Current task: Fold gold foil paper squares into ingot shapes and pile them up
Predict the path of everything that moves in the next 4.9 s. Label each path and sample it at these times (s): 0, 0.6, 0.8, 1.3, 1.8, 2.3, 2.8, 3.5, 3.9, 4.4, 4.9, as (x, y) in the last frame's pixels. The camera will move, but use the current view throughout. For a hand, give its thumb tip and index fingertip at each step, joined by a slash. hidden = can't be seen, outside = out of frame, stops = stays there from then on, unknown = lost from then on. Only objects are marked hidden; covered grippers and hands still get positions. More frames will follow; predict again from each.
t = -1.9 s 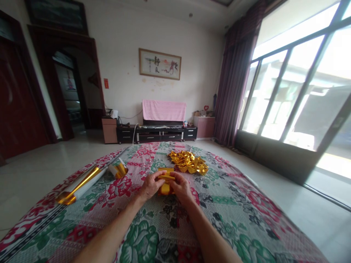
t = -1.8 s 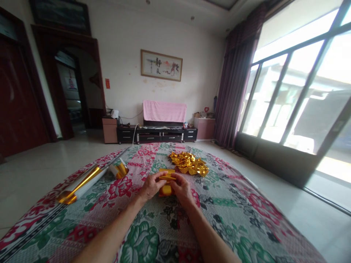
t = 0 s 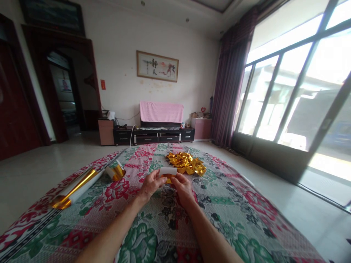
gold foil paper square: (168, 175) (166, 177) (167, 178) (167, 181) (167, 181) (167, 181) (165, 185) (165, 188) stops
left hand: (166, 178)/(165, 171) (164, 174)/(163, 177) (164, 175)/(161, 183) (164, 176)/(164, 177) (164, 176)/(164, 177) (163, 176)/(163, 178) (160, 180)/(160, 183) (158, 183)/(159, 186) (158, 184)/(159, 183) (159, 183)/(160, 186) (164, 190)/(160, 186)
right hand: (172, 177)/(170, 172) (172, 176)/(168, 180) (172, 176)/(168, 176) (171, 178)/(168, 178) (173, 176)/(171, 177) (174, 175)/(170, 176) (172, 180)/(169, 181) (171, 184)/(170, 187) (170, 184)/(171, 187) (170, 184)/(170, 185) (169, 189)/(170, 187)

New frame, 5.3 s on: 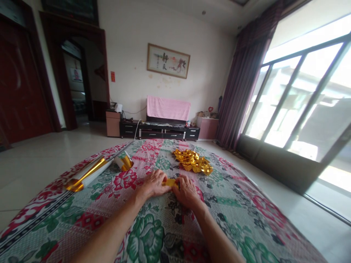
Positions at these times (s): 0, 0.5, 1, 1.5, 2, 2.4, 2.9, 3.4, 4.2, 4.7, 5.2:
gold foil paper square: (170, 183) (170, 185) (170, 185) (171, 184) (171, 184) (170, 184) (169, 183) (171, 173) (173, 176) (171, 175) (175, 172)
left hand: (169, 187)/(166, 182) (163, 189)/(165, 182) (163, 185)/(166, 183) (166, 187)/(165, 182) (163, 188)/(165, 183) (160, 188)/(165, 184) (162, 188)/(167, 174) (170, 177)/(170, 174) (169, 175)/(170, 177) (169, 171)/(169, 172) (168, 175)/(173, 167)
right hand: (175, 186)/(176, 183) (176, 188)/(176, 183) (177, 188)/(176, 183) (172, 188)/(176, 184) (176, 190)/(176, 176) (175, 185)/(177, 179) (176, 182)/(176, 181) (178, 173)/(178, 172) (180, 173)/(178, 170) (178, 174)/(178, 168) (182, 173)/(179, 170)

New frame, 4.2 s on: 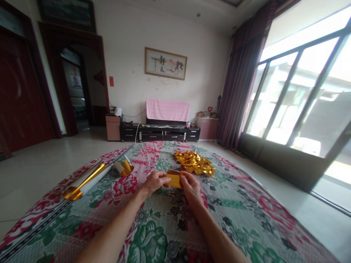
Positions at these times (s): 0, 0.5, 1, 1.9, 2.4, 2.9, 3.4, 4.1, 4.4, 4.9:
left hand: (171, 179)/(171, 180) (170, 174)/(170, 175) (169, 178)/(174, 170) (171, 175)/(173, 173) (172, 173)/(171, 165) stops

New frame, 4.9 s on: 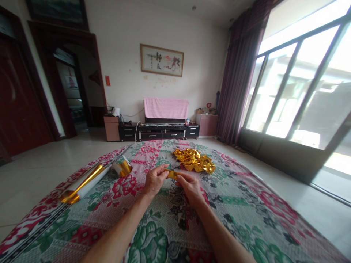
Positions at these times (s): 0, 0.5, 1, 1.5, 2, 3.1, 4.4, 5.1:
gold foil paper square: (173, 175) (173, 175) (173, 175) (173, 176) (172, 181) (172, 184) stops
left hand: (169, 172)/(168, 165) (169, 172)/(169, 165) (169, 172)/(169, 166) (169, 173)/(170, 168) (167, 179)/(169, 174) (167, 182)/(169, 182) (171, 183)/(168, 182) (168, 182)/(168, 181)
right hand: (178, 176)/(175, 174) (179, 174)/(176, 173) (180, 174)/(178, 172) (179, 174)/(178, 173) (179, 180)/(176, 180) (176, 181)/(176, 182) stops

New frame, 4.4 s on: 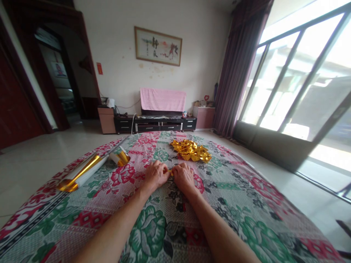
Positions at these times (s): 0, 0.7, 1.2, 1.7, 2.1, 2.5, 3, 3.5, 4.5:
left hand: (169, 172)/(166, 171) (166, 171)/(166, 170) (166, 172)/(166, 171) (161, 173)/(166, 169) (159, 173)/(165, 170) (163, 171)/(166, 170) stops

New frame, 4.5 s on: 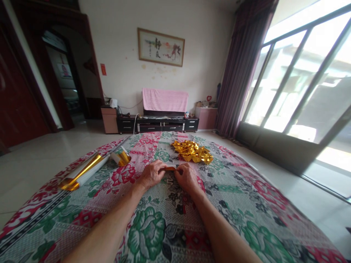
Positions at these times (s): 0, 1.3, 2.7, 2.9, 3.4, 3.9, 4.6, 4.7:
gold foil paper square: (170, 169) (168, 169) (168, 168) (168, 169) (168, 169) (168, 167) (169, 160) (169, 159)
left hand: (163, 171)/(168, 167) (163, 172)/(166, 173) (164, 170)/(162, 175) (164, 170)/(161, 174) (163, 170)/(162, 172) (162, 167)/(162, 170) (163, 160)/(159, 153) (164, 158)/(160, 153)
right hand: (177, 171)/(177, 172) (174, 175)/(169, 172) (174, 168)/(174, 173) (174, 169)/(173, 172) (173, 168)/(173, 164) (173, 167)/(173, 167) (171, 162)/(172, 161) (171, 160)/(172, 160)

